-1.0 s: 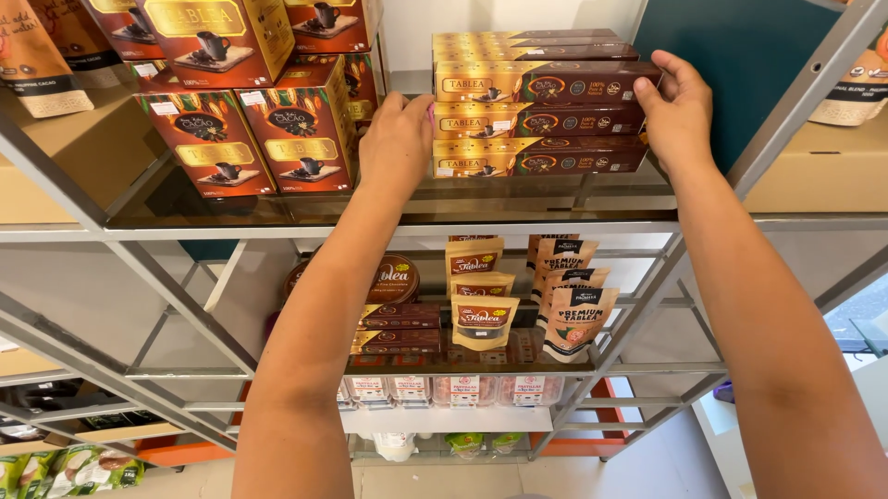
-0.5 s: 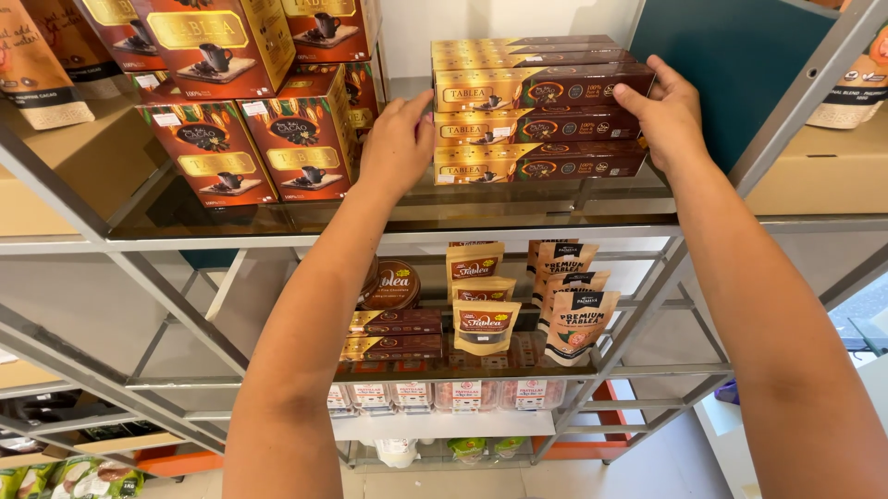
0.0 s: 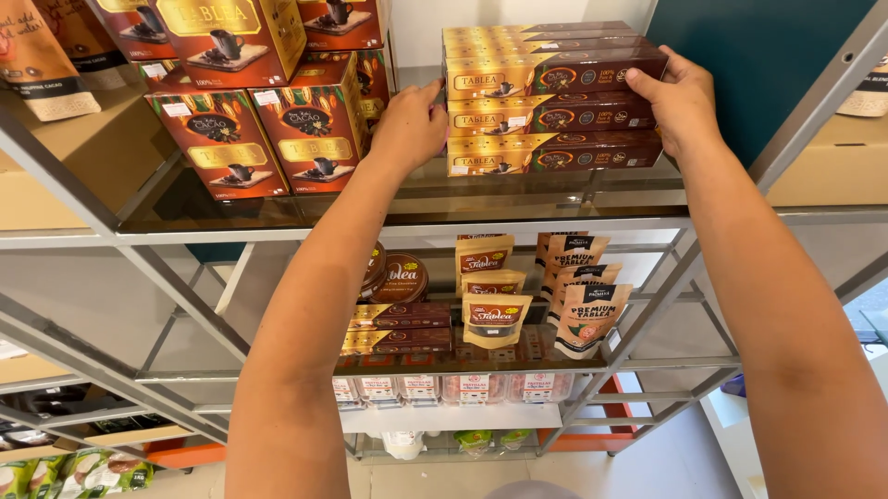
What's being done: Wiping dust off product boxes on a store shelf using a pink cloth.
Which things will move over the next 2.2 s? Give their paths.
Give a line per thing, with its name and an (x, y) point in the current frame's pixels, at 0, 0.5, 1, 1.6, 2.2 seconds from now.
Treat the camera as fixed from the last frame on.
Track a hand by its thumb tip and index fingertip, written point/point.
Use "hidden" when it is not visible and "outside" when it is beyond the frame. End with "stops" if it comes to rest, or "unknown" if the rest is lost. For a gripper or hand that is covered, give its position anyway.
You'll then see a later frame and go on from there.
pink cloth: (436, 131) (435, 138) (440, 121) (582, 334) (633, 407)
left hand: (437, 107)/(439, 77) (439, 106)/(442, 69) (434, 112)/(430, 68) (551, 313)/(559, 284) (654, 415)/(612, 370)
right hand: (631, 72)/(655, 43) (631, 71)/(657, 44) (657, 68)/(686, 33) (604, 358)/(597, 307) (640, 412)/(639, 361)

